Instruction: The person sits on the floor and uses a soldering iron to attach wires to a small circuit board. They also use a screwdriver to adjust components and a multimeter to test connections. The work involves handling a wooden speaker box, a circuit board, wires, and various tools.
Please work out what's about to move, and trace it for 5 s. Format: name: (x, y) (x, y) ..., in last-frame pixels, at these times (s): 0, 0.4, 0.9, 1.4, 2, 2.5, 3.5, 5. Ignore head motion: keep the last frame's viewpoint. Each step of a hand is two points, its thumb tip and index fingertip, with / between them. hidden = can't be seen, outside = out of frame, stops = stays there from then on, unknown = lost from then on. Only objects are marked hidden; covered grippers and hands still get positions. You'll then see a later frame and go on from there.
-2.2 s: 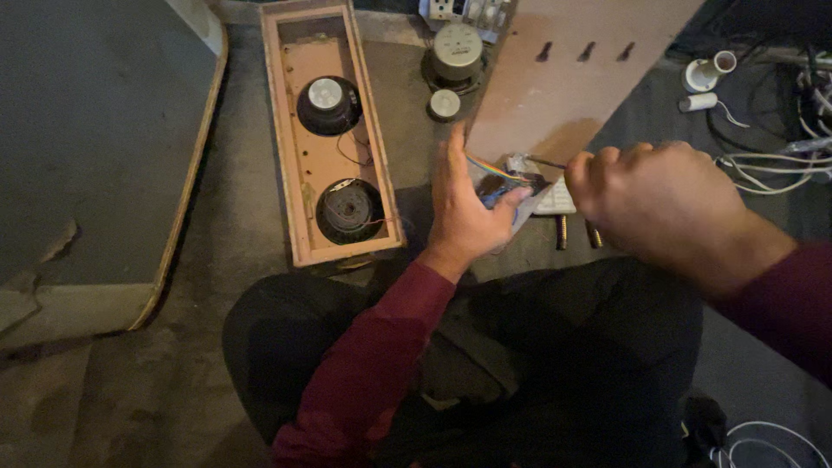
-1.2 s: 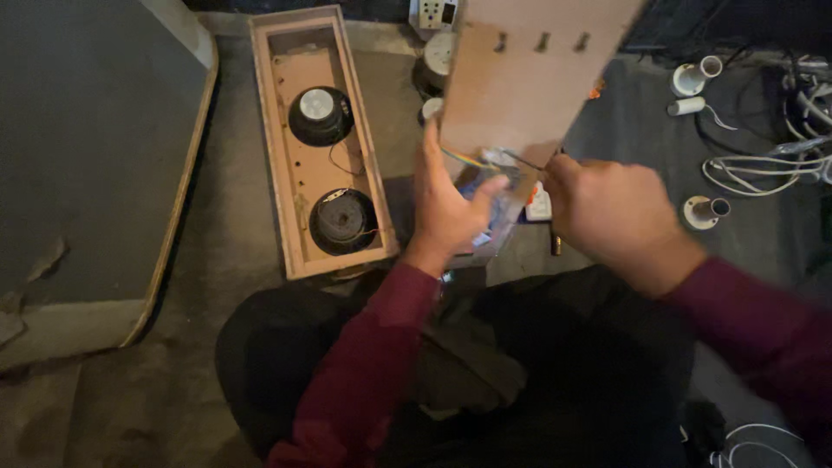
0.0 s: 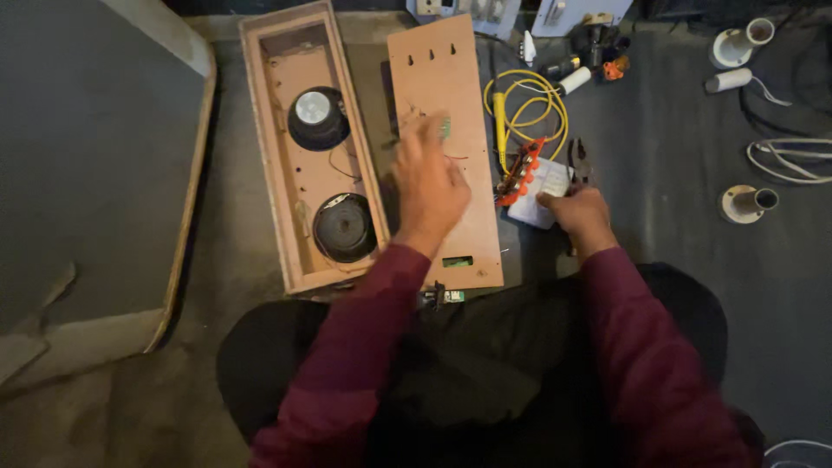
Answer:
thin dark green screwdriver: hidden hidden hidden hidden hidden hidden (478, 220) (546, 187)
clear plastic screwdriver bit case: (541, 192) (551, 196) (471, 242) (474, 241) (476, 258) (482, 270) (456, 251) (456, 246)
left hand: (447, 163)/(440, 107) (503, 247)/(504, 207) (470, 278)/(453, 210) (466, 266)/(465, 211) (454, 266)/(468, 217) (463, 274)/(479, 224) (475, 238)/(440, 201) (449, 239)/(448, 210)
right hand: (541, 199)/(557, 198) (563, 182)/(577, 175) (482, 234)/(495, 225) (493, 237)/(513, 216) (476, 246)/(496, 229) (479, 250)/(487, 232) (480, 235)/(466, 236) (539, 194)/(553, 189)

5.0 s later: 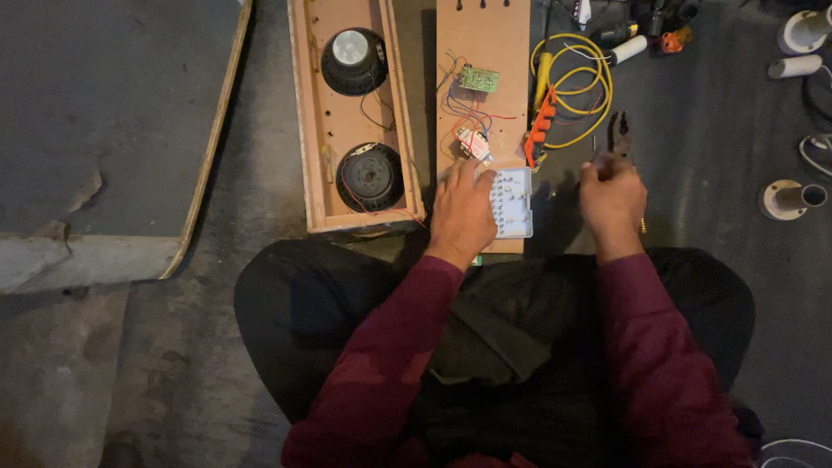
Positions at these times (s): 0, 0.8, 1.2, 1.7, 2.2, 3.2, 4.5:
thin dark green screwdriver: (595, 159) (582, 173) stops
bright green precision screwdriver: hidden hidden hidden hidden hidden (526, 186) (482, 170)
left hand: (488, 202)/(491, 171) (482, 217)/(485, 177) (479, 208)/(486, 174) (476, 221)/(476, 178) (475, 218)/(471, 178) (534, 191)/(532, 165) (483, 180)/(477, 164)
right hand: (589, 165)/(603, 162) (523, 197)/(534, 184) (532, 212)/(535, 210) (527, 199)/(519, 200) (524, 199)/(512, 196) (561, 168)/(557, 166) (499, 228)/(494, 218)

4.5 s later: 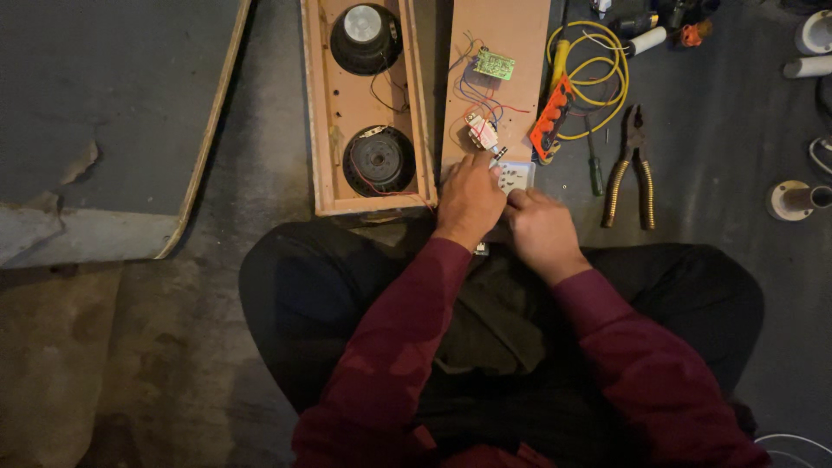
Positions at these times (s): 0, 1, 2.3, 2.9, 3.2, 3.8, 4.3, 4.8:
clear plastic screwdriver bit case: (514, 182) (503, 195) (530, 205) stops
bright green precision screwdriver: (495, 160) (482, 161) (512, 166) (525, 173) (530, 169) (515, 166) (519, 171) (523, 178)
left hand: (496, 170)/(491, 154) (482, 180)/(478, 159) (516, 172)/(515, 153) (528, 181)/(529, 170) (529, 176)/(529, 168) (518, 169)/(517, 160) (523, 175)/(521, 162) (527, 181)/(521, 170)
right hand: (510, 221)/(506, 210) (512, 177)/(507, 163) (550, 153)/(551, 159) (556, 162)/(553, 162) (535, 176)/(532, 174) (540, 168)/(545, 154) (549, 162)/(556, 137) (546, 165)/(556, 144)

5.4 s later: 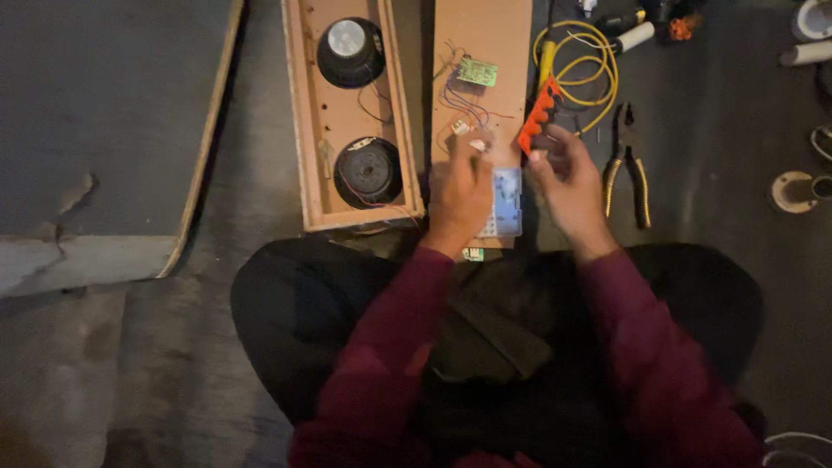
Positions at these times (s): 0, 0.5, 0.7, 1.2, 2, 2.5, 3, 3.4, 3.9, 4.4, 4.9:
wooden panel with keyhole slots: (478, 110) (478, 110) (478, 110) (478, 110) (478, 110) (478, 110) (478, 110) (478, 110) (482, 110) (488, 107) (546, 104)
small green circuit board with wires: (477, 72) (477, 72) (477, 72) (477, 72) (477, 72) (477, 72) (477, 72) (477, 72) (477, 72) (496, 75) (530, 138)
clear plastic screwdriver bit case: (502, 203) (501, 204) (504, 204) (521, 198) (520, 191) (615, 134) (627, 122) (652, 139) stops
bright green precision screwdriver: (478, 148) (467, 152) (466, 151) (468, 164) (478, 175) (489, 171) (482, 154) (514, 161) (541, 130) (577, 105) (653, 135)
left hand: (483, 162)/(484, 143) (479, 167)/(467, 136) (469, 172)/(465, 140) (476, 171)/(472, 154) (489, 170)/(491, 161) (499, 173)/(504, 160) (496, 151)/(500, 141) (519, 122)/(522, 112) (453, 88)/(424, 87) (478, 53)/(452, 76) (498, 120)/(485, 95)
right hand: (533, 160)/(549, 132) (520, 201)/(529, 195) (521, 205)/(533, 196) (542, 190)/(551, 187) (532, 172)/(540, 149) (650, 115)/(653, 119) (660, 99)/(666, 103) (530, 161)/(534, 149) (544, 139)/(528, 137) (588, 116)/(574, 108) (683, 135)/(677, 130)

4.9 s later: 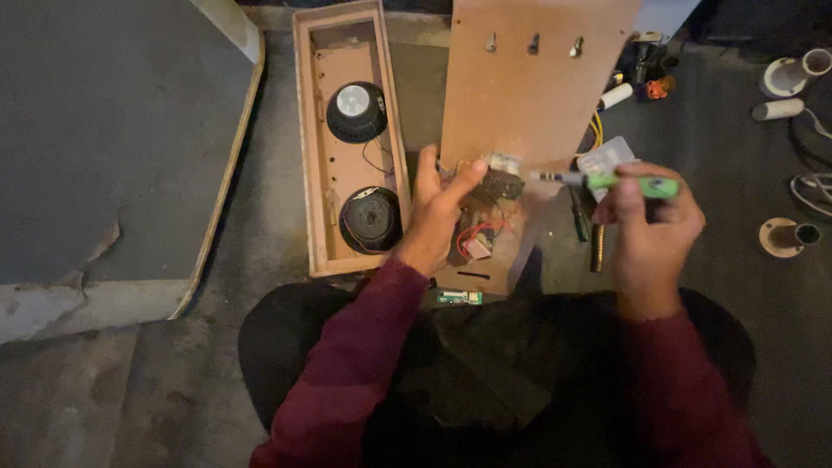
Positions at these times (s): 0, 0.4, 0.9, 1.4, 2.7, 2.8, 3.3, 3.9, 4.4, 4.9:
wooden panel with keyhole slots: (514, 156) (514, 190) (539, 201) (529, 195) (531, 192) (529, 194) (526, 190) stops
small green circuit board with wires: (498, 183) (497, 236) (505, 259) (501, 250) (502, 249) (501, 250) (500, 247) stops
bright green precision screwdriver: (605, 182) (612, 234) (606, 241) (598, 243) (566, 270) (568, 269) (559, 272) (571, 251) (573, 249) (569, 255)
left hand: (474, 169)/(465, 148) (478, 230)/(457, 189) (487, 256)/(467, 209) (486, 247)/(461, 196) (499, 251)/(463, 197) (501, 252)/(467, 203) (502, 245)/(463, 207) (511, 242)/(464, 205) (512, 242)/(464, 204) (517, 248)/(463, 202)
right hand: (627, 182)/(624, 178) (644, 244)/(635, 234) (639, 248)/(629, 238) (626, 255)/(624, 241) (552, 263)/(577, 262) (551, 262)/(573, 259) (546, 264)/(558, 261) (567, 250)/(578, 243) (569, 257)/(573, 240) (557, 262)/(574, 241)

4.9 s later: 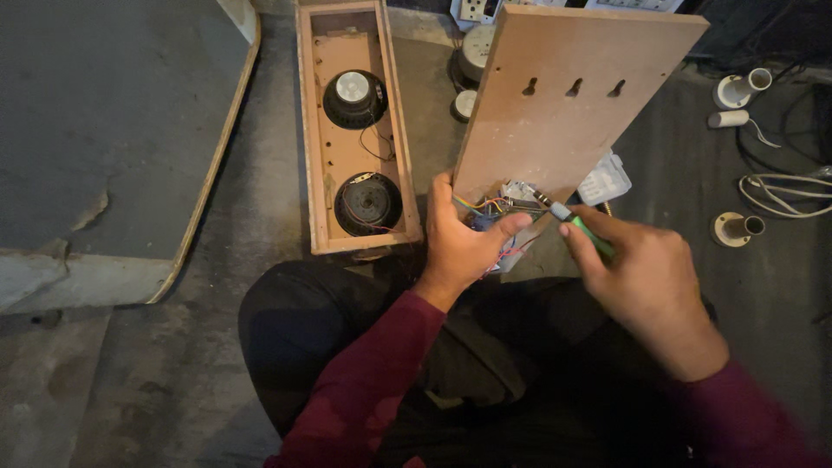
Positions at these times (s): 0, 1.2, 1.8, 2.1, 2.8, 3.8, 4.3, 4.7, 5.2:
wooden panel with keyhole slots: (539, 159) (556, 166) (546, 154) (545, 146) (521, 129) (509, 126) (506, 128) (504, 126) (510, 134)
small green circuit board with wires: (521, 205) (530, 213) (524, 203) (518, 197) (518, 168) (512, 163) (510, 161) (507, 167) (506, 186)
bright green precision screwdriver: (576, 222) (562, 217) (598, 202) (547, 218) (555, 162) (556, 152) (555, 151) (553, 164) (546, 212)
left hand: (528, 216)/(474, 174) (534, 224)/(471, 174) (523, 214)/(463, 164) (502, 212)/(473, 160) (504, 199)/(451, 147) (491, 179)/(446, 147) (470, 172)/(448, 148) (478, 169)/(445, 148) (480, 170)/(454, 165)
right hand: (565, 228)/(579, 211) (574, 232)/(582, 213) (581, 212)/(593, 184) (521, 223)/(545, 191) (538, 177)/(539, 153) (533, 170)/(523, 151) (530, 169)/(518, 153) (526, 177)/(524, 155) (527, 216)/(519, 179)

